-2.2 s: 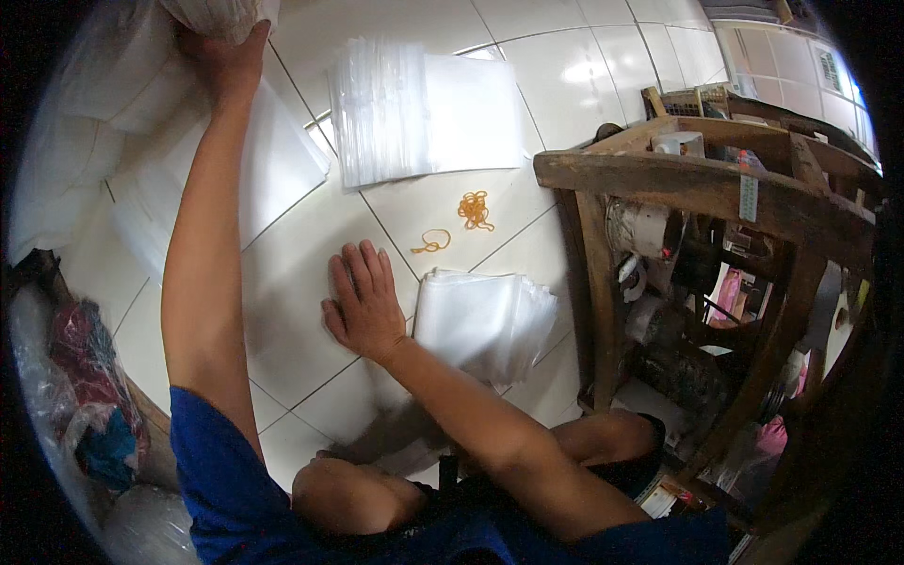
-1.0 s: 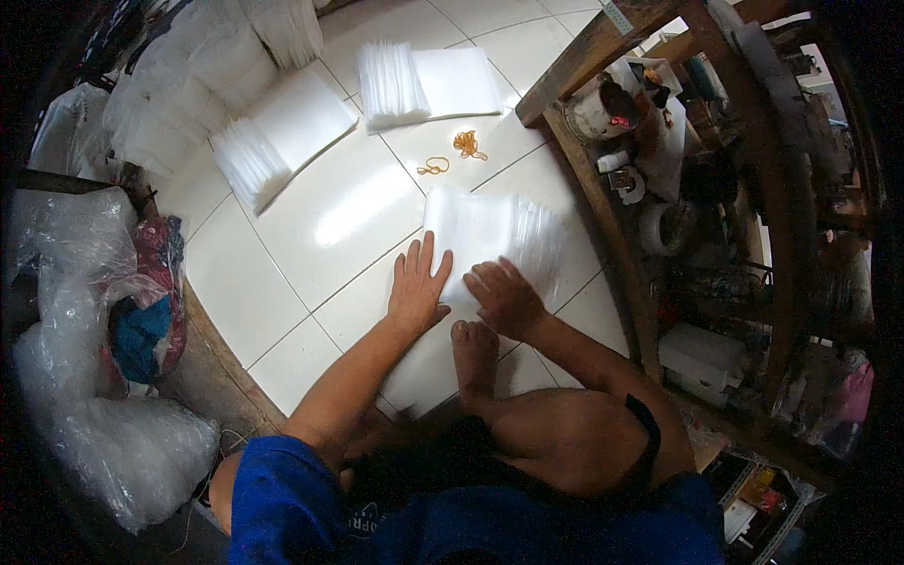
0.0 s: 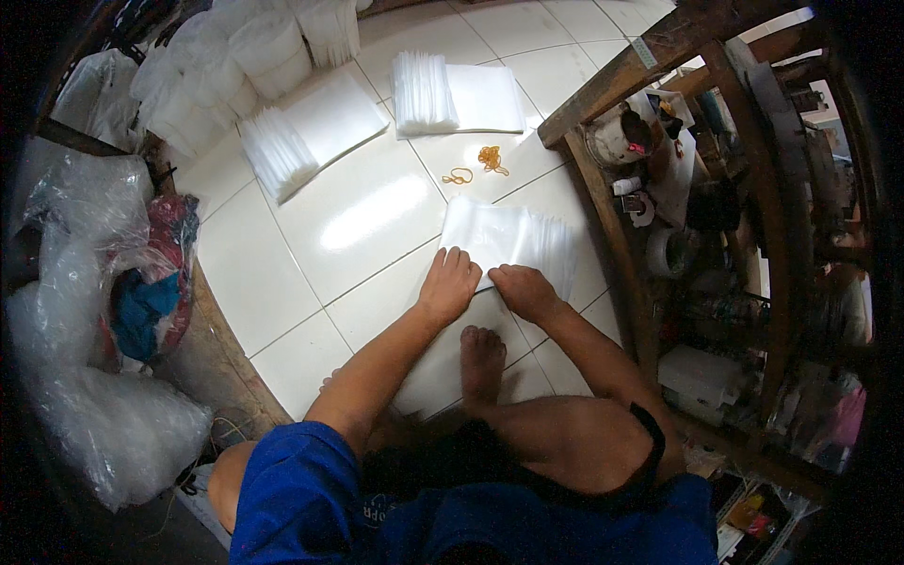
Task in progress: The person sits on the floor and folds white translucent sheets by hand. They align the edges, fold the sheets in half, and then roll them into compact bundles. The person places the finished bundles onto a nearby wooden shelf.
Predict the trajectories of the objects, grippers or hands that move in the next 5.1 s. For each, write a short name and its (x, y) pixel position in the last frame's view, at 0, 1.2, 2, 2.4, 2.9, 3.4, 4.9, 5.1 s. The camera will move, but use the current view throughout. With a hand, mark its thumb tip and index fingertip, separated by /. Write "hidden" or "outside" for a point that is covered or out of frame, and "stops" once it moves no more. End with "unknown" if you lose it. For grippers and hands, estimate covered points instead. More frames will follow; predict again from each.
stack of white translucent sheets: (501, 247) (423, 250) (453, 252) (457, 264) (458, 250) (451, 250) (442, 246) (485, 243)
left hand: (470, 282)/(468, 266) (381, 256)/(369, 221) (432, 280)/(432, 256) (424, 288)/(432, 248) (428, 277)/(429, 253) (414, 266)/(416, 242) (426, 271)/(427, 247) (431, 270)/(429, 234)
right hand: (501, 284)/(501, 280) (476, 251)/(472, 237) (490, 261)/(500, 249) (495, 267)/(485, 230) (492, 265)/(474, 213) (495, 255)/(493, 242) (430, 270)/(434, 193) (417, 281)/(410, 204)

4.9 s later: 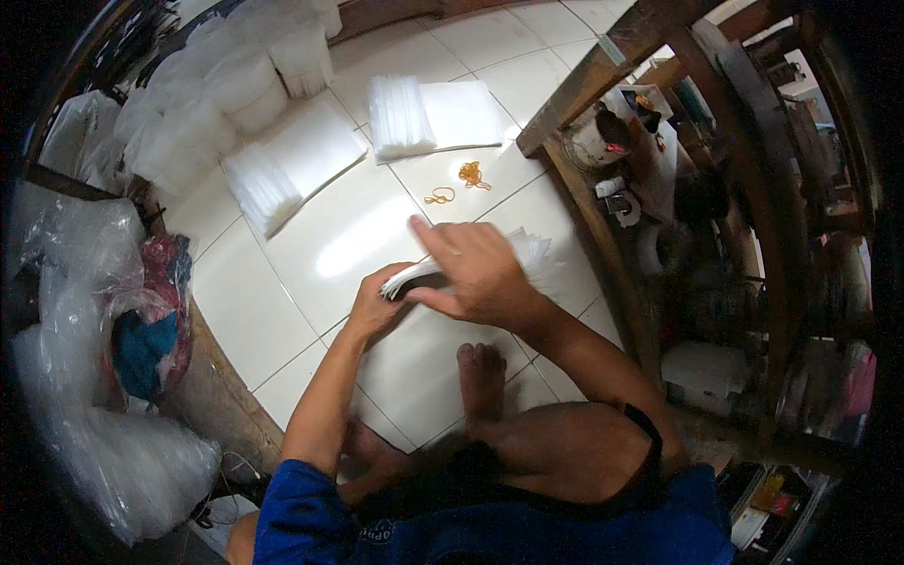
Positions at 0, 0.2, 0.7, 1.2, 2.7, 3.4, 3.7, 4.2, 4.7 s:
stack of white translucent sheets: (431, 268) (474, 260) (459, 267) (452, 256) (446, 273) (429, 248) (418, 247) (431, 256) (429, 243)
left hand: (419, 294)/(418, 270) (423, 293)/(418, 257) (418, 285)/(417, 266) (408, 284)/(413, 261) (385, 295)/(391, 270) (405, 288)/(390, 254) (405, 287)/(394, 259) (403, 280)/(397, 259) (392, 285)/(392, 261)
right hand: (419, 294)/(415, 218) (409, 306)/(393, 230) (477, 275)/(465, 225) (480, 262)/(480, 238) (493, 276)/(491, 256) (444, 266)/(454, 195) (396, 273)/(406, 185) (361, 248)/(374, 166) (415, 212)/(439, 151)

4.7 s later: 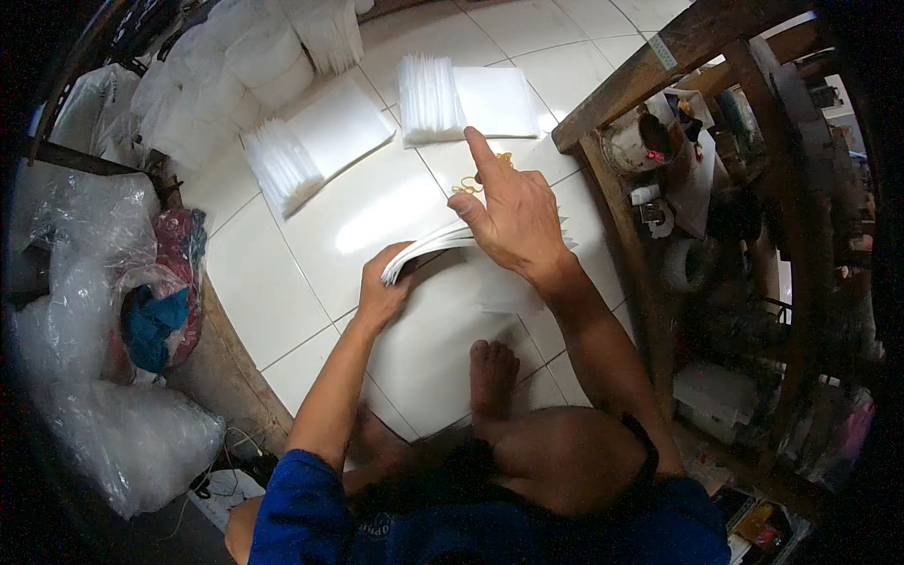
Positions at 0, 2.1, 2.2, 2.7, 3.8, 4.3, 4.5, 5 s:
stack of white translucent sheets: (452, 237) (344, 290) (308, 301) (288, 364) (539, 337) (166, 298) (500, 353) (329, 207)
left hand: (410, 278)/(412, 253) (255, 313)/(252, 293) (233, 335)/(232, 316) (222, 380)/(216, 378) (433, 328)/(421, 327) (313, 360)/(304, 343) (468, 359)/(452, 355) (352, 280)/(340, 274)
right hand: (440, 210)/(469, 146) (411, 280)/(387, 227) (353, 307)/(313, 251) (248, 322)/(248, 312) (459, 297)/(467, 283) (300, 345)/(312, 327) (484, 333)/(485, 327) (409, 261)/(402, 245)

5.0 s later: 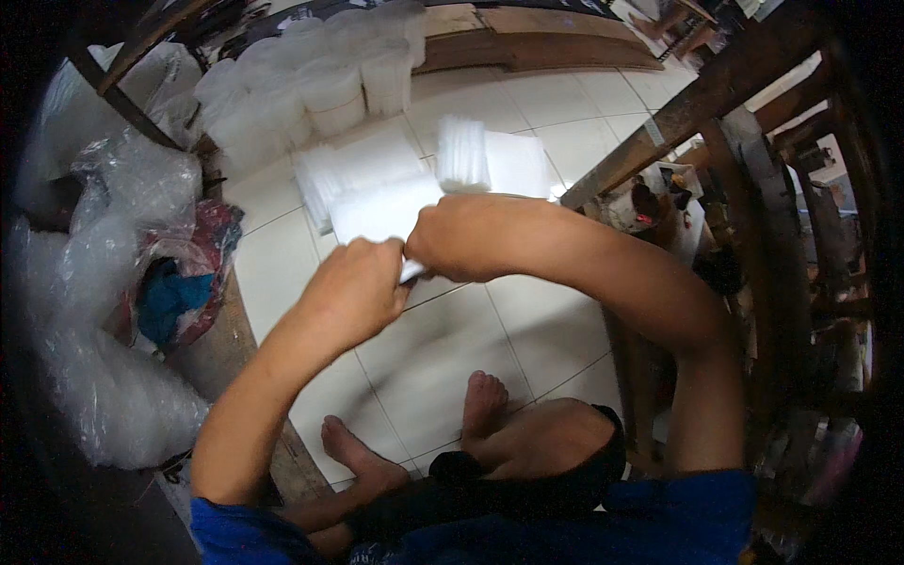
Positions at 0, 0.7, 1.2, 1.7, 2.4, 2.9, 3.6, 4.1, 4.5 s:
stack of white translucent sheets: (388, 219) (417, 281) (443, 290) (445, 299) (459, 281) (450, 282) (486, 267) (497, 263) (455, 273)
left hand: (398, 277)/(386, 273) (345, 285)/(355, 263) (406, 301)/(409, 284) (411, 314)/(415, 295) (426, 314)/(419, 292) (444, 311)/(425, 280) (440, 306)/(423, 293) (424, 293)/(421, 280) (408, 284)/(414, 265)
right hand: (444, 271)/(438, 260) (469, 284)/(463, 271) (486, 293)/(479, 273) (482, 307)/(464, 261) (490, 278)/(502, 276) (444, 257)/(465, 197) (387, 277)/(399, 215) (419, 282)/(426, 223) (483, 267)/(476, 246)

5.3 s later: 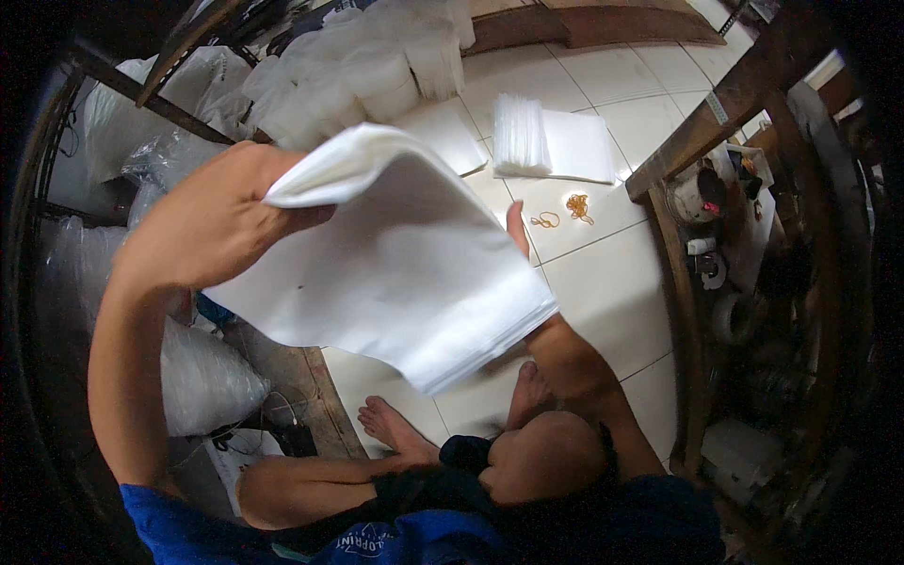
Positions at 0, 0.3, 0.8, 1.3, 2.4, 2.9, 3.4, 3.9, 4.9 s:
stack of white translucent sheets: (395, 268) (406, 279) (405, 210) (419, 147) (416, 167) (416, 168) (411, 166) (398, 171) (384, 188)
stack of white translucent sheets: (445, 137) (445, 137) (445, 137) (445, 137) (383, 103) (368, 118) (351, 113) (333, 107) (344, 140)
left hand: (315, 215)/(309, 201) (345, 250)/(342, 253) (352, 204)/(358, 209) (377, 157)/(379, 167) (374, 164)/(344, 184) (381, 165)/(351, 191) (379, 159)/(354, 191) (383, 155)/(352, 184) (384, 176)/(340, 199)
right hand: (515, 203)/(446, 210) (541, 270)/(484, 266) (465, 173)/(480, 164) (433, 115)/(452, 105) (426, 142)/(462, 126) (426, 142)/(464, 128) (414, 140)/(450, 123) (393, 162)/(420, 118) (376, 246)/(361, 209)

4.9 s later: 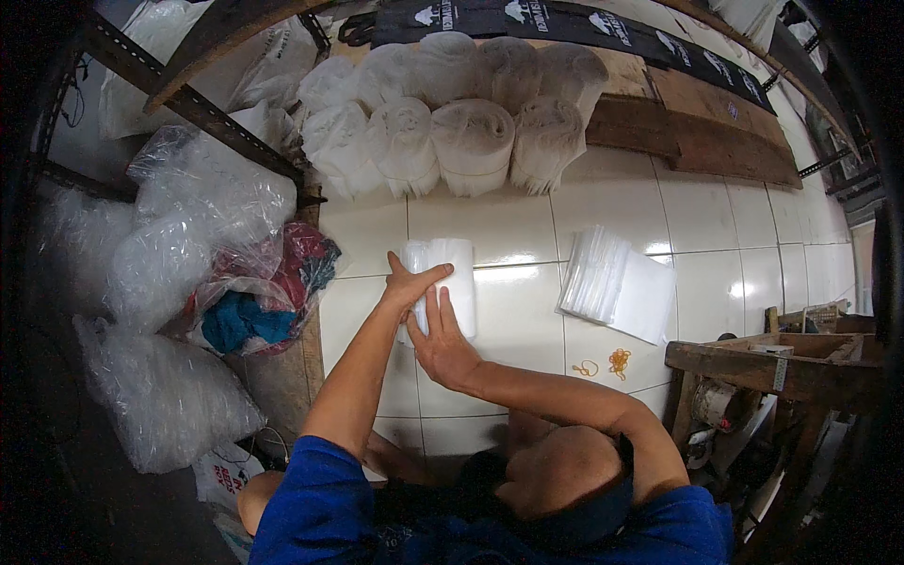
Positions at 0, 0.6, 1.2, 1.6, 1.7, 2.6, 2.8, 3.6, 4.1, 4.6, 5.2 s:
stack of white translucent sheets: (444, 282) (436, 298) (431, 300) (439, 299) (447, 271) (457, 279) (455, 277) (470, 288) (498, 286) (499, 281) (497, 270)
stack of white translucent sheets: (435, 287) (431, 303) (426, 304) (433, 304) (442, 277) (455, 283) (454, 282) (467, 293) (499, 290) (499, 285) (497, 274)
left hand: (448, 270)/(389, 261) (435, 277)/(409, 263) (441, 292)/(399, 269) (446, 301)/(404, 264) (460, 300)/(407, 244) (491, 323)/(452, 275) (497, 318)/(444, 269) (500, 323)/(462, 271) (503, 328)/(469, 266) (500, 321)/(461, 262) (499, 312)/(467, 260)
right hand: (420, 349)/(416, 309) (446, 309)/(465, 273) (427, 333)/(461, 270) (443, 316)/(478, 261) (459, 291)/(492, 242) (430, 315)/(427, 241) (431, 317)/(428, 240) (420, 315)/(426, 224) (544, 252)/(547, 217) (602, 370)/(608, 363) (599, 377)/(601, 377)

